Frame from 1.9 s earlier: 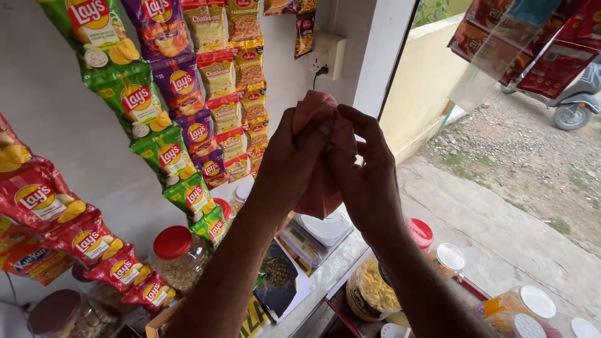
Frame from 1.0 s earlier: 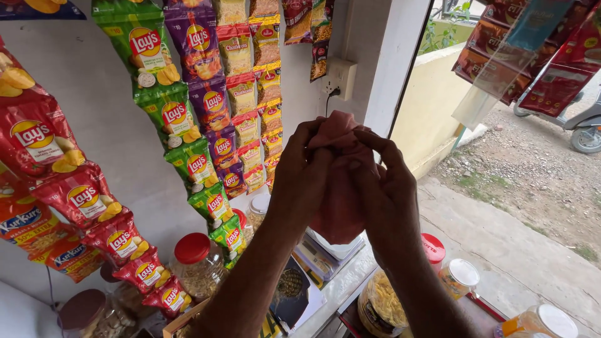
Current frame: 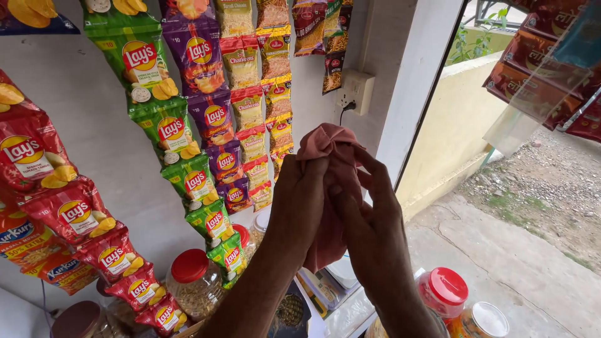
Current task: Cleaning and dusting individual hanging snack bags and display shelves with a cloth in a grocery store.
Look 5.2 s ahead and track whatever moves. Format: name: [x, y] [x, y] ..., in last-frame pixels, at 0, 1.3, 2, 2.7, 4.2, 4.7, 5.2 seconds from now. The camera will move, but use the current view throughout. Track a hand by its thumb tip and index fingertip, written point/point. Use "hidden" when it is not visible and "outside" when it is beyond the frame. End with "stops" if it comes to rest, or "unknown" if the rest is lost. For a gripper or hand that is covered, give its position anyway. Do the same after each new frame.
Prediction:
pink cloth: [333, 183] [306, 65] outside outside outside outside outside
maroon Aloo Bhujia packet strip: [309, 26] [309, 26] [309, 26] [309, 26] [309, 26] outside outside
left hand: [326, 144]/[351, 145] [300, 39]/[312, 35] outside outside outside outside outside
right hand: [341, 188]/[353, 151] [312, 60]/[327, 37] outside outside outside outside outside

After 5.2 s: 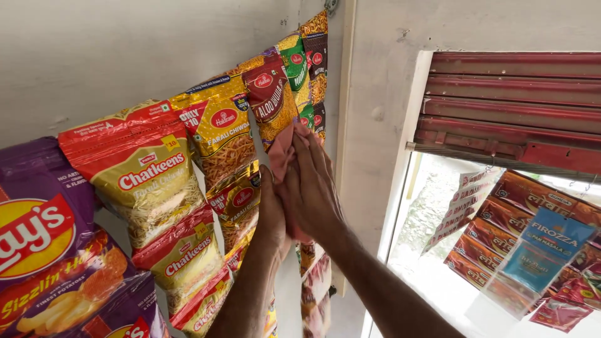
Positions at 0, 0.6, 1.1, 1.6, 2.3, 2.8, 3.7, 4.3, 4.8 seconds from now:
pink cloth: [285, 164] [294, 174] [301, 175] [307, 193] [320, 205] [326, 247] [323, 212] [341, 237] [345, 264]
maroon Aloo Bhujia packet strip: [282, 160] [281, 151] [287, 156] [289, 164] [296, 178] [303, 192] [293, 200] [287, 199] [282, 200]
left hand: [263, 165]/[295, 147] [270, 157]/[314, 148] [275, 158]/[320, 159] [274, 160]/[320, 156] [277, 187]/[334, 190] [281, 204]/[331, 206] [309, 245]/[334, 234] [298, 230]/[344, 228] [306, 223]/[356, 242]
right hand: [292, 168]/[298, 134] [298, 193]/[306, 162] [298, 203]/[304, 173] [303, 219]/[308, 195] [310, 235]/[313, 213] [332, 248]/[342, 224] [324, 227]/[338, 204] [332, 254]/[337, 234] [337, 272]/[342, 247]

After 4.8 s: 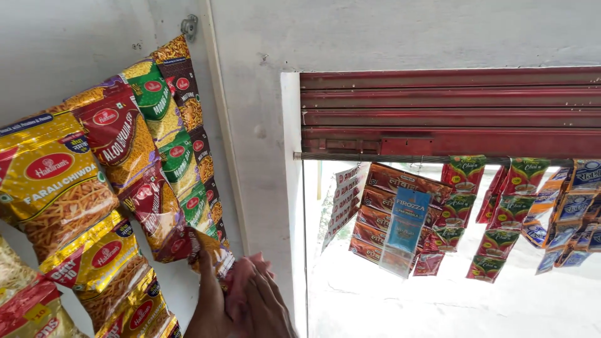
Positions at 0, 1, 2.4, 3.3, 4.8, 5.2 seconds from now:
pink cloth: [244, 280] [252, 253] [261, 312] [250, 282] [224, 269] [221, 255]
maroon Aloo Bhujia packet strip: [169, 230] [165, 240] [164, 254] [165, 236] [158, 210] [154, 209]
left hand: [200, 249]/[258, 254] [235, 265]/[254, 240] [199, 271]/[220, 261] [213, 265]/[234, 260] [199, 229]/[190, 215] [195, 206]/[192, 191]
right hand: [237, 291]/[239, 264] [244, 268]/[252, 244] [261, 324]/[271, 309] [247, 295]/[250, 260] [234, 241]/[227, 241] [227, 229]/[217, 225]

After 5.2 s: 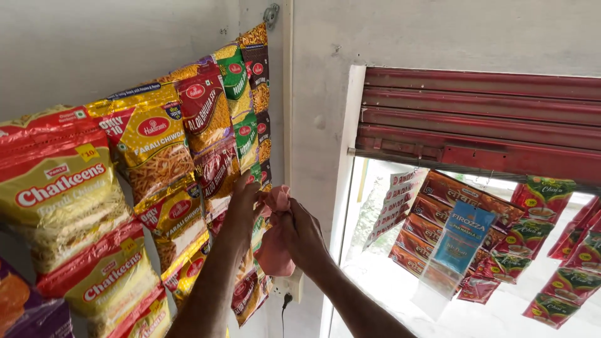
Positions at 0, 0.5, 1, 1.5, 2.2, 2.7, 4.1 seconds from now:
pink cloth: [275, 235] [274, 228] [280, 204] [281, 160] [288, 192] [307, 219] [320, 211]
maroon Aloo Bhujia packet strip: [219, 183] [209, 170] [219, 185] stops
green Moong Dal packet strip: [246, 146] [241, 161] [257, 169] [263, 146] [268, 174] [287, 184] [276, 186]
left hand: [254, 186]/[251, 173] [246, 193]/[218, 185] [242, 180]/[261, 179] [253, 156]/[281, 150] [253, 170]/[296, 176] [269, 204]/[304, 208] [302, 212]/[327, 198]
right hand: [284, 211]/[275, 206] [283, 205]/[279, 209] [283, 193]/[279, 184] [265, 177]/[273, 149] [281, 218]/[286, 197] [300, 247]/[307, 223] [316, 236]/[323, 208]

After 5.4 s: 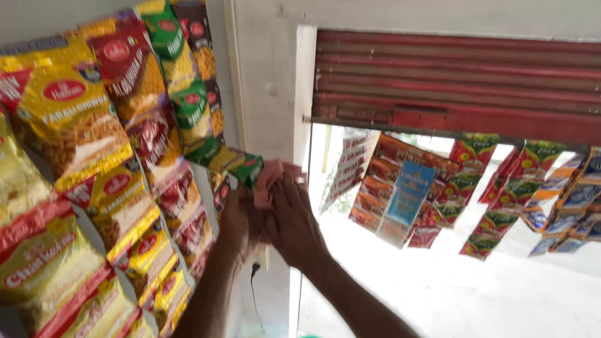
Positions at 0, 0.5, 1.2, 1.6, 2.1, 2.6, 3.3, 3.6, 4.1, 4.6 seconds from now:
pink cloth: [272, 183] [263, 188] [272, 200] [274, 211] [271, 199] [264, 254] [236, 184] [233, 163] [236, 144] [243, 142]
green Moong Dal packet strip: [207, 150] [202, 160] [214, 164] [202, 165] [205, 163] [212, 161] [189, 109] stops
dark brown Mixture packet strip: [215, 117] [215, 117] [215, 117] [215, 117] [215, 117] [215, 117] [215, 117] [203, 111] [208, 122] [226, 112]
left hand: [243, 189]/[266, 204] [245, 195]/[271, 179] [248, 186]/[290, 189] [242, 193]/[268, 192] [245, 194]/[269, 186] [236, 213]/[240, 209] [221, 155]/[218, 143] [225, 133]/[211, 127] [222, 148]/[202, 140] [207, 114]/[239, 115]
right hand: [269, 213]/[273, 178] [256, 211]/[262, 182] [268, 223]/[273, 193] [269, 241]/[274, 210] [267, 226]/[267, 200] [259, 231]/[261, 232] [245, 160]/[244, 160] [237, 143]/[237, 140] [239, 139]/[237, 134] [246, 127]/[246, 115]

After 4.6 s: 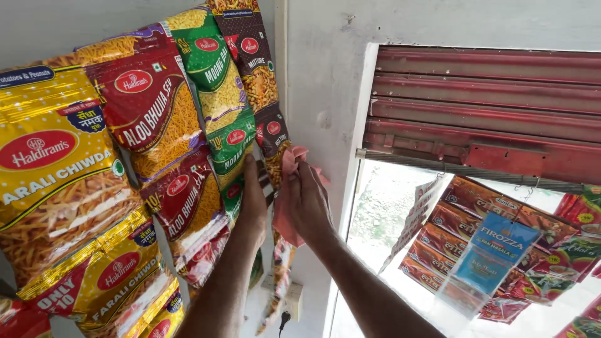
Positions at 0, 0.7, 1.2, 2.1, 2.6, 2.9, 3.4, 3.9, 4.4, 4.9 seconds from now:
pink cloth: [289, 192] [290, 121] [275, 71] [301, 192] [303, 222] [315, 180] [321, 235] [328, 250] [321, 243] [345, 282]
dark brown Mixture packet strip: [275, 164] [275, 136] [275, 128] [279, 160] [277, 167] [276, 165] [274, 175] [280, 178] [271, 183] [296, 221]
left hand: [248, 157]/[285, 155] [255, 143]/[285, 131] [262, 136]/[273, 128] [257, 161]/[305, 173] [263, 202]/[299, 207] [267, 206]/[295, 198] [265, 243]/[297, 234] [280, 263]/[305, 260] [290, 262]/[311, 255] [290, 273]/[317, 269]
right hand: [295, 174]/[294, 159] [265, 150]/[282, 122] [243, 85]/[249, 58] [291, 204]/[297, 185] [295, 238]/[304, 217] [284, 212]/[294, 185] [293, 253]/[302, 227] [298, 267]/[306, 242] [298, 270]/[296, 245] [323, 283]/[315, 272]

